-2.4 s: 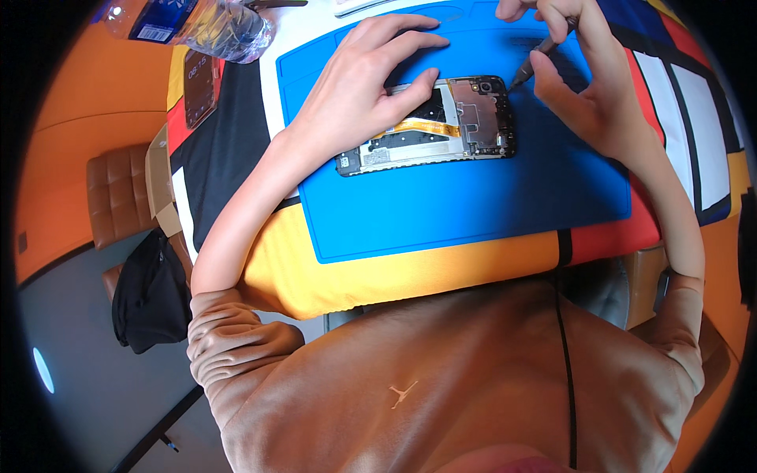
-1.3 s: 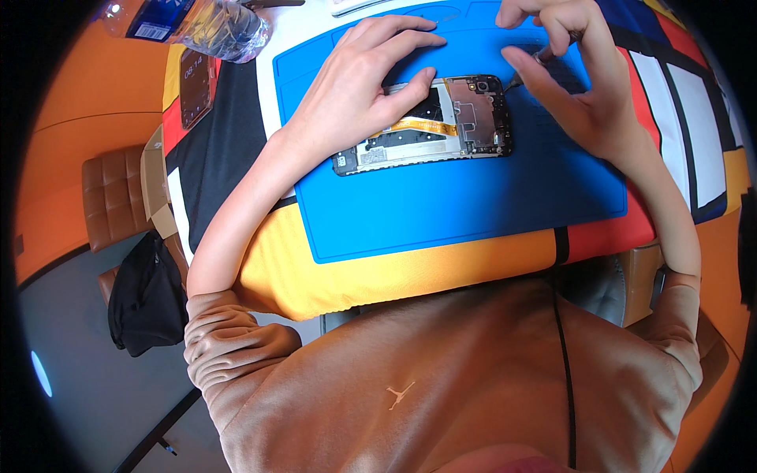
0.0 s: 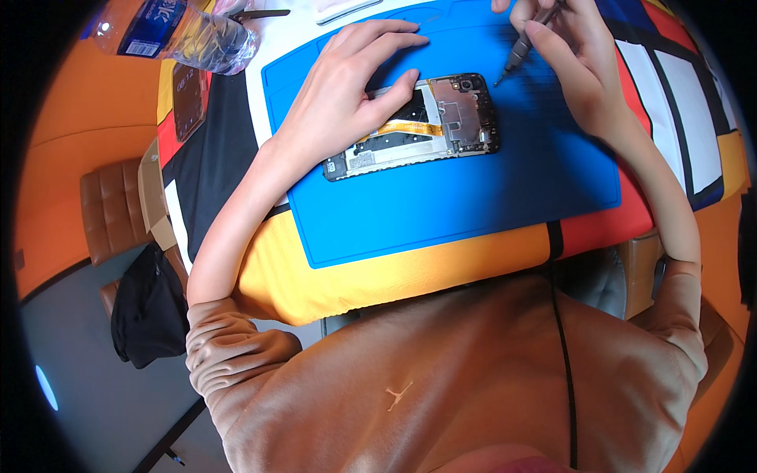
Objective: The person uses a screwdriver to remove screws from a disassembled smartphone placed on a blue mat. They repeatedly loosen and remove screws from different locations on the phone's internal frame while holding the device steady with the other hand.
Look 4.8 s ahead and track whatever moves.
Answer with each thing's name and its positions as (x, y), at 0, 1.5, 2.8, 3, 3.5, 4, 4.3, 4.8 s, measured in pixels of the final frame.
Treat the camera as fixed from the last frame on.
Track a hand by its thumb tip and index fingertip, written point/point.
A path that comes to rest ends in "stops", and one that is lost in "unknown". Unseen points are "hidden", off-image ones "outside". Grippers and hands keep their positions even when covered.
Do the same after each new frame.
dark gray precision screwdriver: (524, 44) (507, 22) (502, 47) (503, 48) (486, 34) (507, 44) (505, 48) (505, 41)
left hand: (416, 79)/(423, 44) (375, 38)/(398, 16) (461, 145)/(456, 71) (462, 145)/(457, 71) (465, 144)/(455, 71) (469, 144)/(451, 76) (467, 144)/(456, 71) (467, 144)/(455, 71)
right hand: (523, 23)/(538, 9) (515, 11)/outside (497, 35)/(494, 16) (488, 47)/(491, 28) (472, 46)/(478, 29) (485, 42)/(509, 40) (486, 42)/(508, 40) (484, 40)/(514, 36)

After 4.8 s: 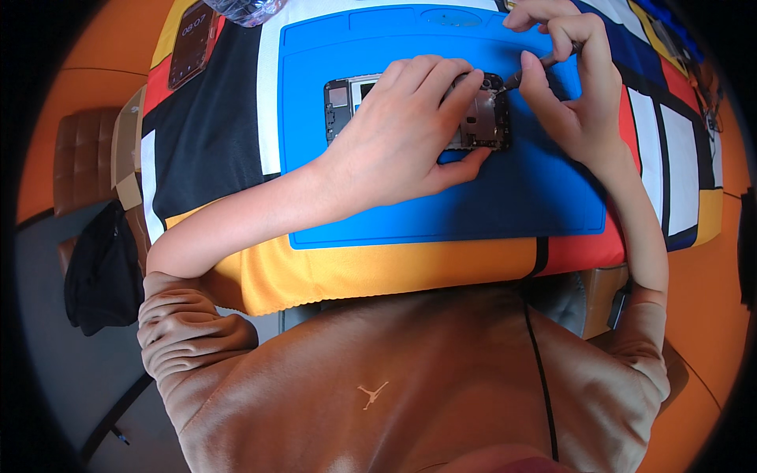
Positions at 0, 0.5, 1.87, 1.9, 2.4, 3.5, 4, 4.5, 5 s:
dark gray precision screwdriver: (541, 64) (541, 65) (539, 64) (538, 64) (538, 59) (540, 59) (547, 57) (551, 56) (531, 12)
right hand: (519, 57)/(553, 62) (521, 63)/(549, 61) (521, 62)/(548, 56) (522, 63)/(549, 56) (523, 65)/(550, 53) (536, 69)/(554, 47) (545, 62)/(565, 37) (544, 57)/(572, 38) (543, 17)/(554, 11)

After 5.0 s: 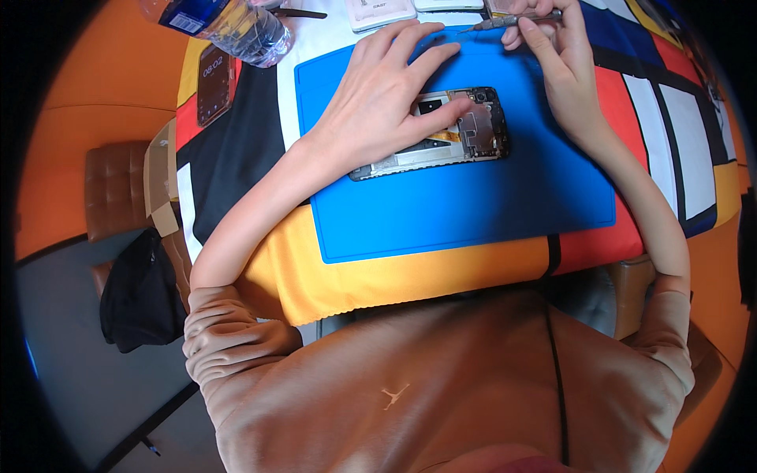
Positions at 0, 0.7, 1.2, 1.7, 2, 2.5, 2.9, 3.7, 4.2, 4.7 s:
dark gray precision screwdriver: (511, 20) (528, 31) (502, 83) (502, 88) (482, 77) (489, 79) (487, 86) (488, 76) stops
left hand: (465, 109)/(456, 45) (432, 73)/(428, 32) (427, 185)/(448, 150) (427, 181)/(452, 145) stops
right hand: (523, 22)/(531, 14) (542, 21)/(543, 12) (520, 75)/(509, 59) (503, 77)/(502, 57) (462, 78)/(463, 61) (470, 86)/(492, 72) (468, 91)/(490, 79) (477, 83)/(489, 67) (478, 90)/(490, 71) (486, 93)/(497, 67)

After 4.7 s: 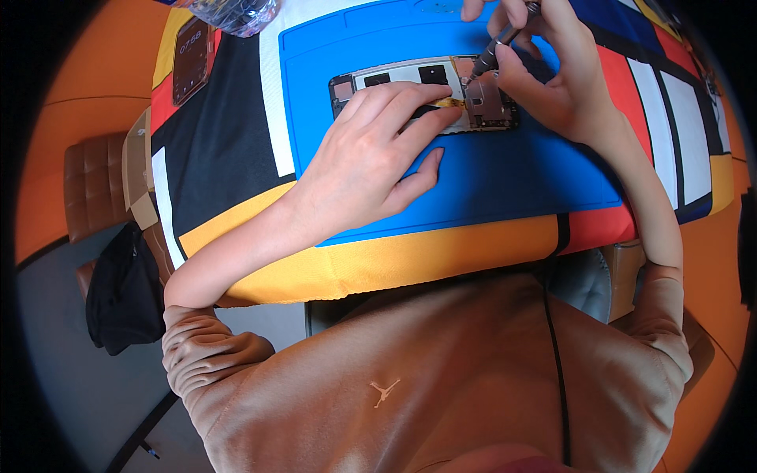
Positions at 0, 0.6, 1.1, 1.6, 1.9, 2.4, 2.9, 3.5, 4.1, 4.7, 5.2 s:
dark gray precision screwdriver: (500, 41) (509, 23) (498, 15) (491, 10) (488, 9) (488, 5) (495, 5) (489, 13) outside (479, 6) (479, 5)
right hand: (494, 61)/(509, 33) (513, 14)/outside outside outside outside outside outside outside (463, 14)/outside (465, 11)/outside (467, 9)/outside

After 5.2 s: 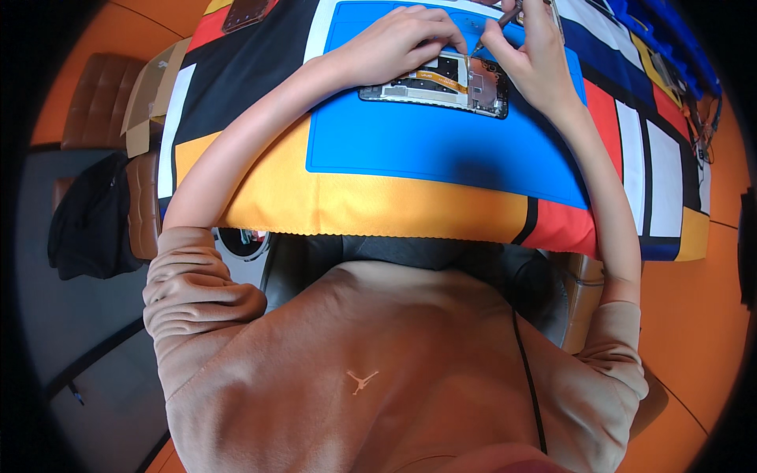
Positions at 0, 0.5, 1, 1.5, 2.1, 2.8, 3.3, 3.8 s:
dark gray precision screwdriver: (499, 24) (502, 26) (499, 29) (502, 28) (501, 29) (503, 29) (521, 28) (505, 29)
right hand: (490, 25)/(503, 15) (493, 27)/(512, 19) (493, 29)/(514, 19) (497, 27)/(515, 16) (495, 28)/(514, 17) (492, 30)/(513, 18) (504, 25)/(518, 17) (510, 19)/(523, 8)

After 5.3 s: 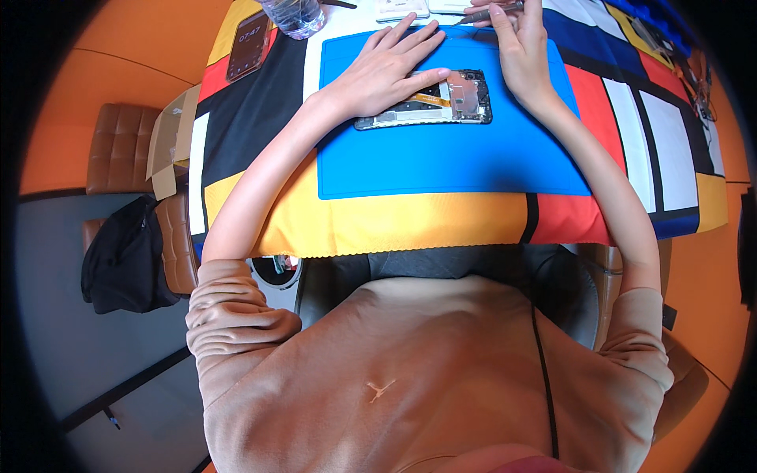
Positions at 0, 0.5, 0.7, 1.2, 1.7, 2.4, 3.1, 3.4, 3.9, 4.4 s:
dark gray precision screwdriver: (490, 14) (493, 43) (476, 75) (473, 78) (469, 88) (470, 82) stops
left hand: (440, 82)/(443, 35) (425, 70)/(425, 34) stops
right hand: (493, 6)/outside (499, 23)/(493, 15) (473, 53)/(464, 42) (452, 71)/(457, 63) (459, 84)/(475, 74) (457, 83)/(475, 73) (461, 80)/(471, 64) stops

